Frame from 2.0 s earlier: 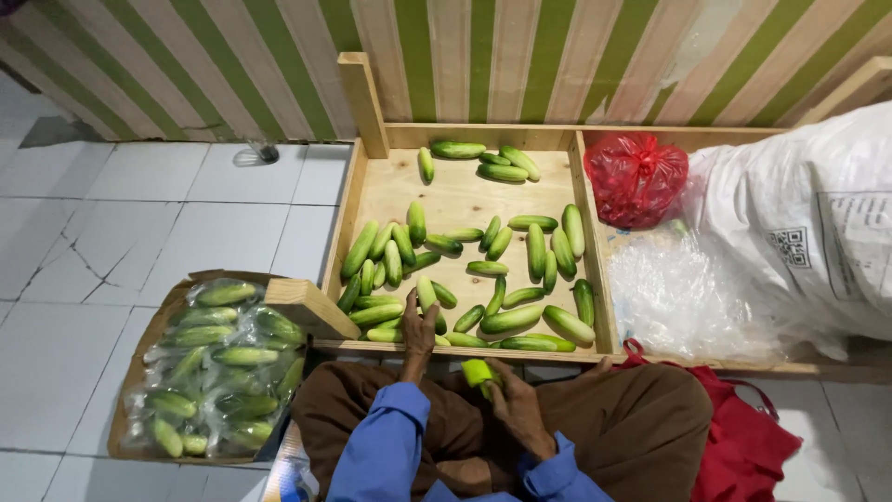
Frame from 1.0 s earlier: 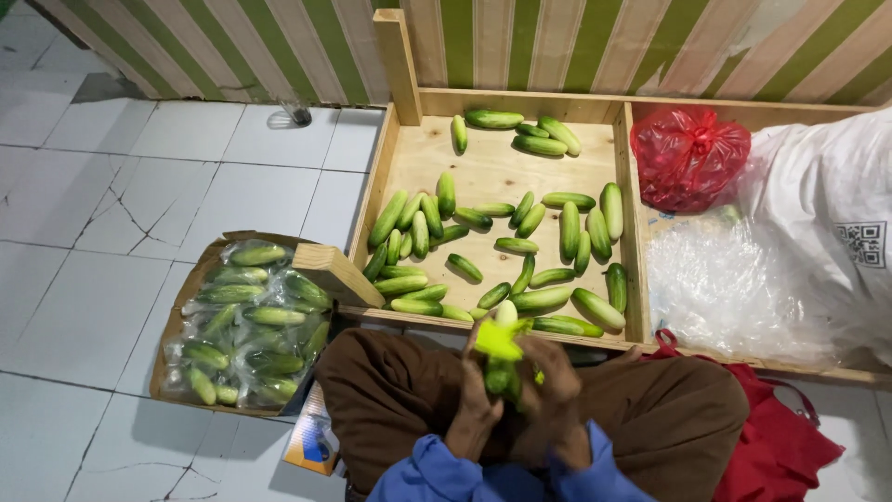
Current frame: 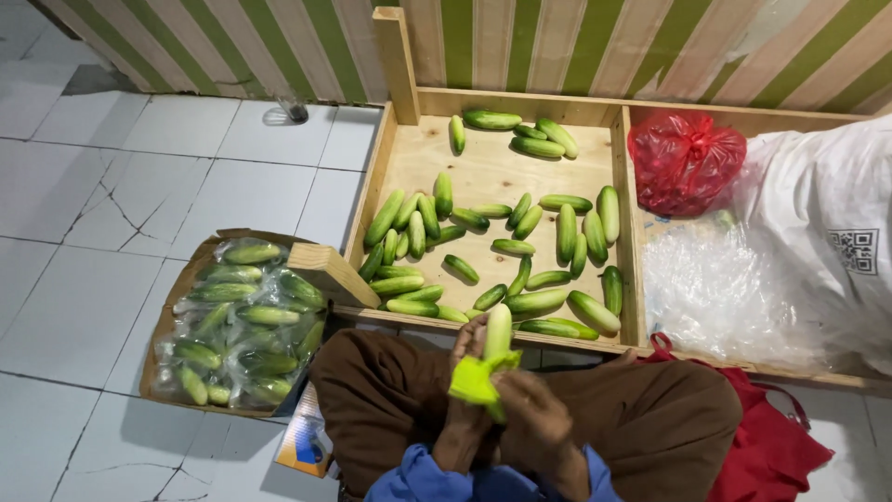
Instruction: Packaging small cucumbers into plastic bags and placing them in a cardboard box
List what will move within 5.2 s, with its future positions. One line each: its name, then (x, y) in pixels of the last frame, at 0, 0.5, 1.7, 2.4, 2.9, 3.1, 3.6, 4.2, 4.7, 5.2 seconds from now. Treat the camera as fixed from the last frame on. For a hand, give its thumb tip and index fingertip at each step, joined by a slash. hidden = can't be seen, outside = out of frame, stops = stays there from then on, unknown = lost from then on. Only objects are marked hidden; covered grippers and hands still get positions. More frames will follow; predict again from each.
small green cucumber: (496, 349) (521, 355) (513, 290) (670, 298) (654, 303) (655, 303) (607, 293) (574, 314) (522, 303) (554, 320)
neon yellow-green cloth: (479, 379) (522, 295) (523, 379) stops
small clear plastic bag: hidden hidden hidden hidden hidden (729, 282) (650, 277) (578, 311) (503, 293) (461, 286)
left hand: (487, 339)/(489, 321) (507, 339)/(519, 320) (512, 280)/(515, 287) (696, 295)/(682, 302) (664, 294)/(655, 303) (663, 293)/(656, 301) (583, 252)/(622, 278) (551, 299)/(574, 304) (509, 300)/(514, 304) (477, 294)/(476, 297)
right hand: (508, 396)/(499, 379) (543, 321)/(536, 306) (556, 351)/(565, 341) (692, 306)/(702, 291) (710, 290)/(729, 275) (730, 289)/(738, 272) (705, 287)/(696, 287) (622, 274)/(615, 269) (519, 322)/(515, 314) (534, 331)/(537, 314)

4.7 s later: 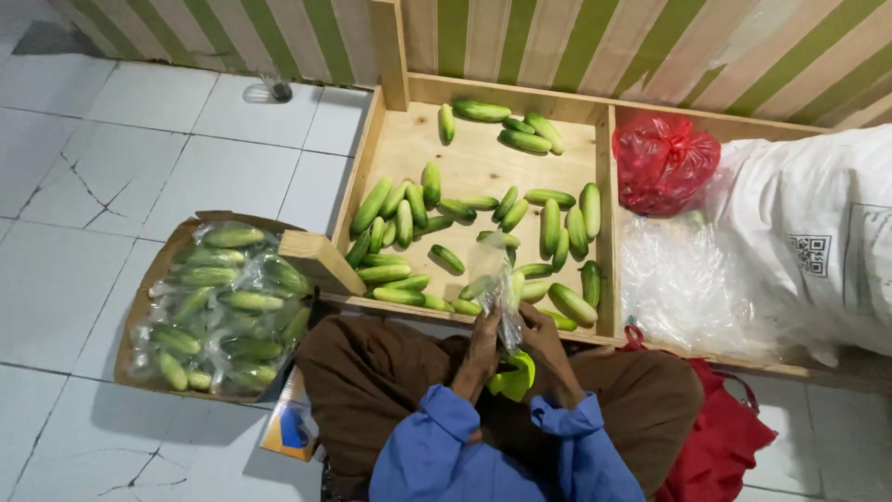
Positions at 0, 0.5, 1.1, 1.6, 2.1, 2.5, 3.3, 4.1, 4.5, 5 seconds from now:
small green cucumber: (513, 296) (544, 313) (537, 316) (522, 315) (531, 319) (526, 339) (527, 321) (504, 313) (497, 305) (503, 316)
small clear plastic bag: (495, 286) (455, 277) (487, 305) (481, 300) (486, 296) (498, 296) (482, 308) (501, 303) (498, 299) (507, 310)
left hand: (503, 293)/(504, 296) (471, 286)/(469, 288) (502, 323)/(452, 298) (469, 317)/(468, 315) (476, 309)/(476, 307) (506, 314)/(512, 302) (511, 320)/(521, 311) (494, 290)/(488, 279) (478, 286)/(483, 283) (497, 289)/(487, 297)
right hand: (510, 314)/(506, 307) (525, 323)/(528, 308) (506, 318)/(523, 318) (496, 324)/(515, 319) (527, 329)/(534, 319) (523, 354)/(530, 333) (518, 328)/(541, 319) (510, 316)/(520, 299) (521, 299)/(529, 289) (531, 300)/(533, 293)

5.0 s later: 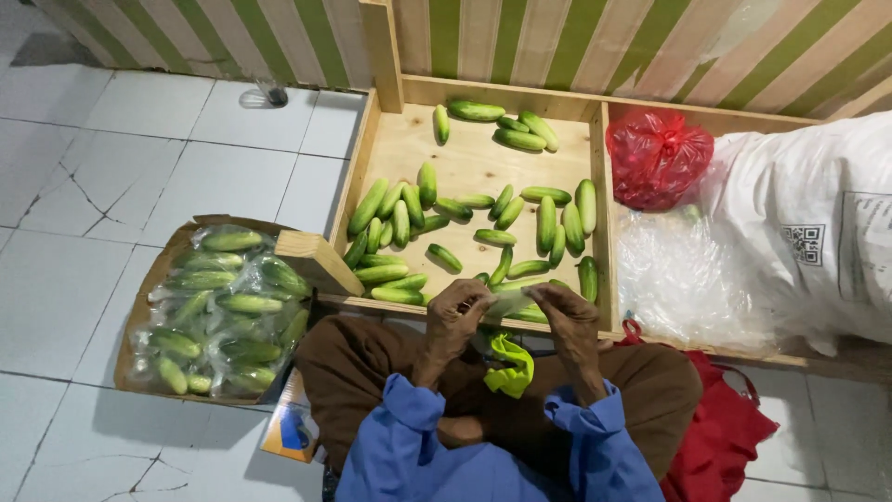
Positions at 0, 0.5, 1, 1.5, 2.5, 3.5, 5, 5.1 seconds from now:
small green cucumber: (502, 310) (499, 317) (500, 317) (487, 334) (498, 353) (502, 363) (475, 298) (475, 298)
small clear plastic bag: (506, 304) (504, 310) (504, 310) (488, 327) (500, 342) (502, 357) (477, 308) (477, 308)
left hand: (495, 283)/(486, 291) (497, 285)/(481, 292) (503, 292)/(490, 294) (498, 306)/(495, 308) (509, 321)/(511, 312) (521, 328)/(520, 329) (475, 326)/(493, 327) (476, 329)/(491, 327)
right hand: (529, 294)/(532, 286) (531, 297)/(535, 289) (523, 302)/(528, 295) (510, 332)/(513, 309) (523, 321)/(521, 315) (523, 333)/(524, 318) (490, 364)/(486, 357) (493, 365)/(488, 357)

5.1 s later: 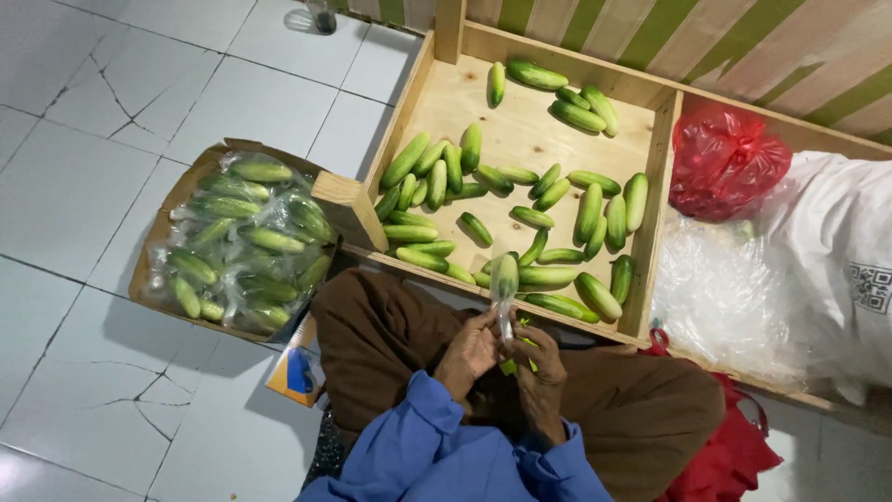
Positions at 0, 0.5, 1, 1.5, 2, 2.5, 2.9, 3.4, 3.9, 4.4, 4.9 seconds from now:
small green cucumber: (505, 279) (502, 279) (516, 247) (508, 280) (495, 277) (486, 279) (490, 270) (480, 279) (487, 276) (486, 276) (480, 276)
small clear plastic bag: (505, 290) (502, 287) (518, 250) (505, 284) (495, 286) (484, 286) (486, 278) (481, 283) (485, 282) (485, 281) (476, 282)
left hand: (498, 310)/(513, 310) (495, 303)/(510, 298) (519, 291)/(519, 284) (496, 289)/(498, 280) (488, 295)/(493, 288) (478, 295)/(477, 288) (479, 286)/(476, 278) (475, 294)/(480, 283) (483, 300)/(479, 284) (477, 294)/(479, 290) (472, 293)/(471, 292)
right hand: (514, 351)/(510, 343) (515, 343)/(509, 339) (519, 313)/(511, 304) (504, 310)/(501, 306) (505, 296)/(505, 289) (484, 299)/(478, 289) (487, 288)/(488, 286) (480, 286)/(486, 298) (493, 293)/(490, 290) (496, 300)/(500, 300) (477, 295)/(478, 290)

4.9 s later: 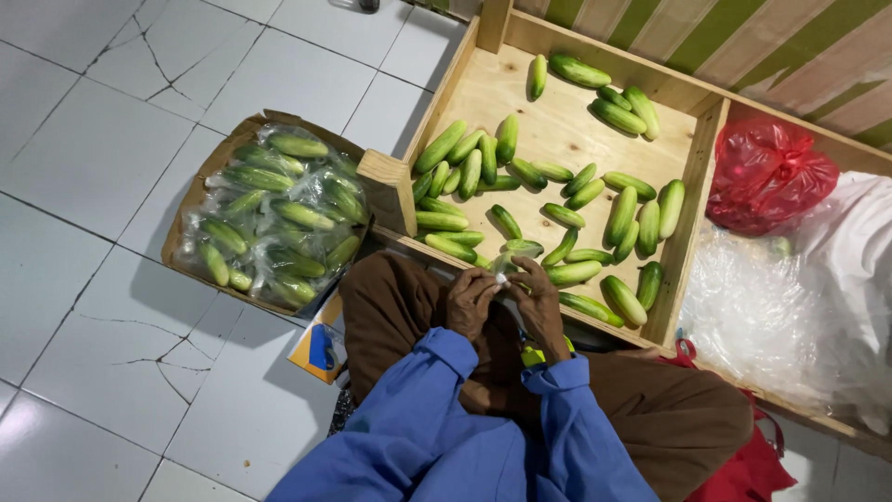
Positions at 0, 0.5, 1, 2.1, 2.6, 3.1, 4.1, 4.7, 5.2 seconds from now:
small green cucumber: (509, 266) (508, 264) (509, 265) (514, 261) (522, 273) (545, 274) (561, 261) (567, 283) (566, 270)
small clear plastic bag: (505, 272) (504, 271) (504, 273) (508, 265) (524, 264) (549, 261) (566, 254) (578, 265) (570, 264)
left hand: (499, 283)/(498, 282) (493, 279)/(493, 271) (498, 281)/(496, 279) (501, 280)/(495, 262) (509, 263)/(513, 255) (532, 254)/(540, 247) (580, 256)/(580, 237) (586, 264)/(598, 258) (557, 242)/(562, 239)
right hand: (504, 285)/(506, 281) (502, 288)/(503, 285) (509, 283)/(510, 281) (507, 272)/(513, 272) (519, 265)/(523, 254) (558, 256)/(556, 236) (586, 241)/(586, 222) (607, 245)/(604, 211) (593, 248)/(596, 236)

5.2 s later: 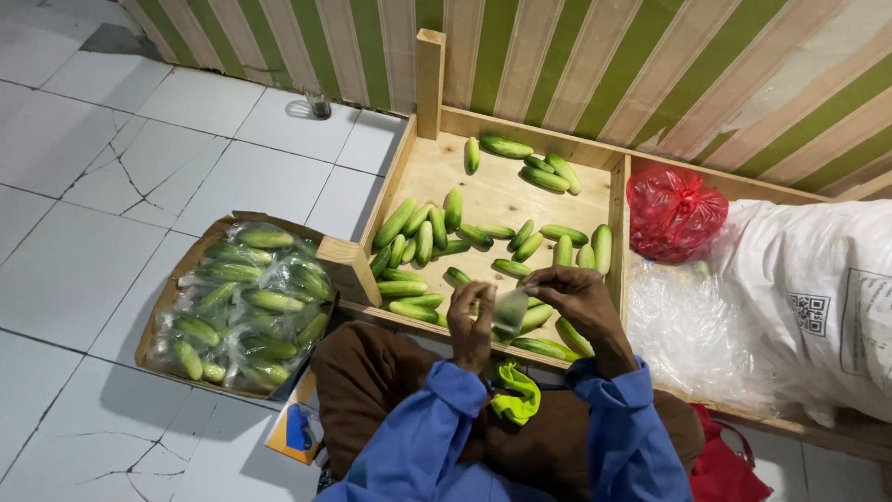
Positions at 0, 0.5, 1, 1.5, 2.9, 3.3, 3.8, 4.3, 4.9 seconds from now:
small green cucumber: (507, 315) (498, 335) (485, 303) (489, 324) (492, 328) (491, 343) (504, 347) (485, 359) (457, 349)
small clear plastic bag: (510, 310) (502, 322) (491, 309) (492, 323) (495, 322) (492, 337) (504, 338) (484, 350) (456, 342)
left hand: (496, 292)/(501, 289) (509, 297)/(512, 307) (498, 305)/(502, 304) (500, 317)/(503, 318) (490, 314)/(496, 308) (492, 319)/(488, 312) (502, 319)/(498, 305) (475, 323)/(475, 316) (451, 323)/(457, 333)
right hand: (525, 292)/(525, 283) (512, 320)/(507, 320) (518, 330)/(521, 318) (498, 339)/(499, 331) (500, 323)/(500, 320) (500, 318)/(505, 313) (502, 324)/(504, 318) (484, 332)/(483, 320) (460, 328)/(453, 321)

